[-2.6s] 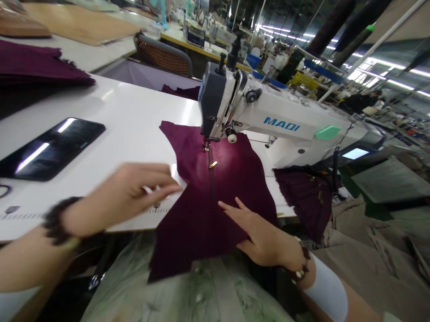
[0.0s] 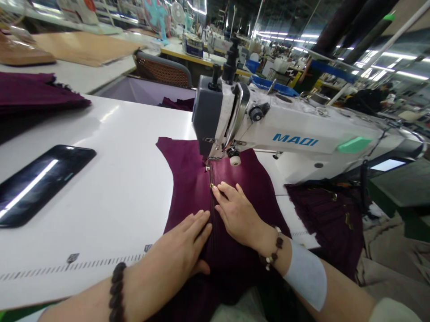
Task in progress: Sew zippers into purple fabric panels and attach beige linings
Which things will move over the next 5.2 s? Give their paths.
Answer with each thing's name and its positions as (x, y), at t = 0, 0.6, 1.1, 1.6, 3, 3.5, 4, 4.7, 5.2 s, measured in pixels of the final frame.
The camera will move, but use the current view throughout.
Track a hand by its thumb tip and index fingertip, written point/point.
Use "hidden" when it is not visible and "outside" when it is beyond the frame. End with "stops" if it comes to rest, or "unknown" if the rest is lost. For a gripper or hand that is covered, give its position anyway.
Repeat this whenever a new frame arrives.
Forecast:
purple fabric panel with zipper: (215, 224) (212, 217) (212, 216) (213, 213) (210, 177) (211, 174) (213, 173) (233, 198) (231, 200)
left hand: (210, 264)/(211, 226) (206, 236)/(208, 205) (203, 225)/(208, 197) (205, 233)/(211, 211) (205, 187)/(210, 177) (205, 182)/(210, 175) (203, 181)/(210, 175) (210, 197)/(206, 175) (212, 200)/(206, 175)
right hand: (218, 205)/(212, 188) (212, 186)/(210, 172) (214, 189)/(213, 170) (220, 208)/(212, 193) (217, 172)/(212, 168) (221, 172)/(216, 172) unknown

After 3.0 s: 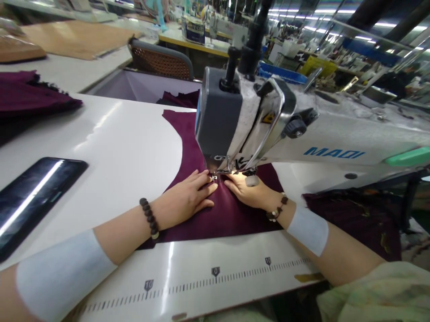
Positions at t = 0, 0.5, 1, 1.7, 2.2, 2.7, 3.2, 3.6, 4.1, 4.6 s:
purple fabric panel with zipper: (218, 188) (218, 184) (221, 185) (245, 215) (243, 216) (242, 216) (239, 216) (239, 212) stops
left hand: (213, 202)/(218, 188) (212, 196)/(218, 186) (211, 196)/(217, 186) (219, 212)/(213, 186) (221, 217)/(213, 185) (220, 217)/(213, 183) (222, 213)/(214, 182) (220, 210)/(212, 179) (221, 207)/(211, 182) (211, 238)/(208, 189)

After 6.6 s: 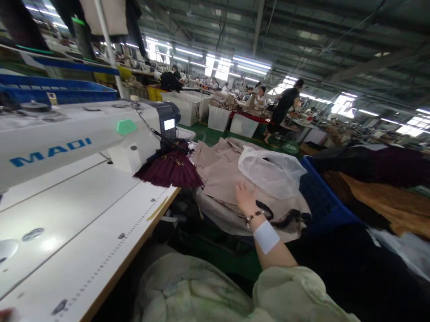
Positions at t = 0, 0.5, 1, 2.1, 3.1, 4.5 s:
beige lining piece: (225, 183) (230, 181) (126, 213) (69, 258) (110, 238) (72, 257)
right hand: (241, 194)/(233, 186) (253, 189)/(244, 184) (144, 163)/(133, 164) (117, 241)/(128, 244) (67, 270)/(25, 284) (14, 287)/outside

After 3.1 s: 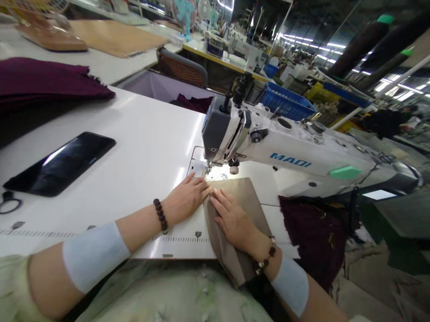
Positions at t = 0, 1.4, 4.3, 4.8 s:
beige lining piece: (239, 224) (225, 214) hidden (227, 216)
purple zipper with gold pull: hidden hidden (320, 226) (296, 202)
left hand: (207, 195)/(214, 191) (192, 269)/(206, 260) unknown
right hand: (218, 215)/(210, 200) (208, 196)/(207, 179) (322, 224)/(313, 216) (290, 201)/(285, 194)

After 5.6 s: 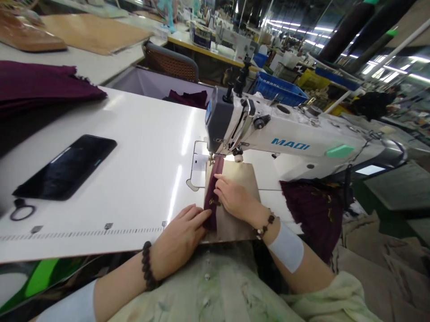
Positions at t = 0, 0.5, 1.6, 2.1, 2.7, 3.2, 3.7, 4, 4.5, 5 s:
beige lining piece: (235, 200) (239, 212) (242, 215) (240, 205) (240, 202) (241, 204) (241, 204) (242, 206) (236, 186) (237, 189)
purple zipper with gold pull: (213, 193) (217, 210) (217, 217) (218, 206) (219, 202) (219, 204) (218, 204) (217, 210) (216, 197) (216, 197)
purple fabric panel with slot: (34, 80) (34, 80) (34, 80) (34, 80) (34, 80) (34, 80) (34, 80) (34, 80) outside outside
left hand: (208, 228)/(205, 235) (212, 243)/(217, 243) (213, 187)/(216, 181) (213, 182)/(216, 173) (215, 230)/(223, 219) (224, 244)/(227, 243) (222, 245)/(226, 243) (213, 243)/(216, 242) outside unknown
right hand: (214, 189)/(211, 189) (218, 195)/(214, 180) (218, 200)/(213, 183) unknown

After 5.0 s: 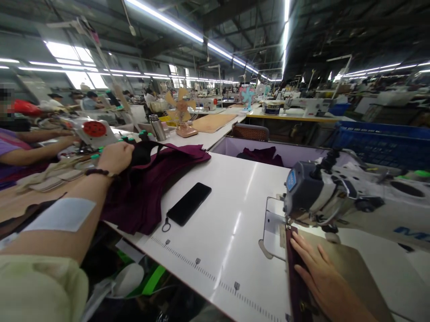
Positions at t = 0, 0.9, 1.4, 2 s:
beige lining piece: (333, 279) (346, 319) (342, 316) outside
purple zipper with gold pull: (297, 277) (300, 296) (300, 294) (302, 288)
purple fabric panel with slot: (162, 189) (206, 224) (236, 233) (227, 236)
right hand: (296, 264)/(288, 240) (299, 263)/(289, 238) (299, 262)/(290, 238) (302, 276)/(292, 248)

